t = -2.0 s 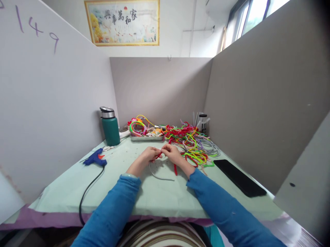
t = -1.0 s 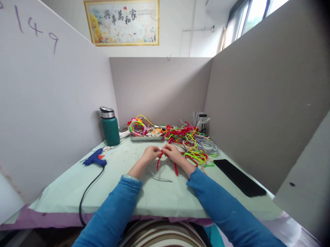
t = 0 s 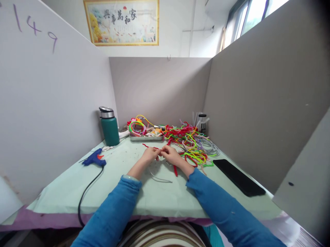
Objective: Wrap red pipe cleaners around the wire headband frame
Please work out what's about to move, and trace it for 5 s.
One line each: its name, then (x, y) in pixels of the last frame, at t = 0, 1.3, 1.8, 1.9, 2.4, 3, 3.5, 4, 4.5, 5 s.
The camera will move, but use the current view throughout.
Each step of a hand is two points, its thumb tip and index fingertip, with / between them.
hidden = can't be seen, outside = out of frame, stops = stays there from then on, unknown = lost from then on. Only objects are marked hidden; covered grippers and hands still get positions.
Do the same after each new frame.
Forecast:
red pipe cleaner: (157, 149) (157, 150) (160, 149) (160, 150) (160, 150) (157, 156) (162, 155) (159, 152) (159, 148) (157, 149)

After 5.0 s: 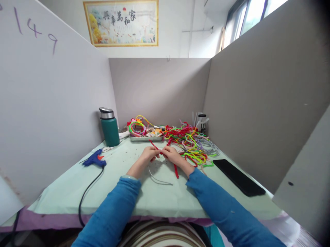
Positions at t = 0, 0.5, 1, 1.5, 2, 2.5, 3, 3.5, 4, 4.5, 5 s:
red pipe cleaner: (157, 149) (157, 149) (160, 148) (161, 150) (161, 150) (161, 156) (162, 156) (163, 151) (160, 146) (158, 148) (161, 147)

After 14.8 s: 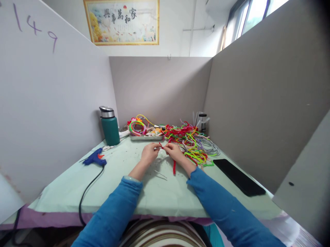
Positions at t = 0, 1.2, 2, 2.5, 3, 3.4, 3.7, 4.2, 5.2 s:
left hand: (159, 149)/(162, 146) (161, 149)/(161, 152) (161, 153)/(160, 153) (161, 150)/(161, 153) (161, 149)/(161, 153) (161, 150)/(160, 154) (160, 149)/(160, 155) (159, 148)/(160, 147) (162, 150)/(162, 154)

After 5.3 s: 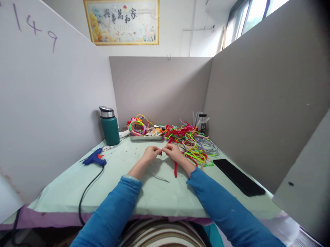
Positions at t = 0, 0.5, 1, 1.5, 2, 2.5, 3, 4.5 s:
left hand: (162, 150)/(162, 155) (164, 153)/(162, 154) (162, 151)/(162, 153) (162, 149)/(162, 154) (161, 147)/(162, 152) (160, 148)/(161, 146) (160, 149)/(162, 146) (162, 151)/(163, 154)

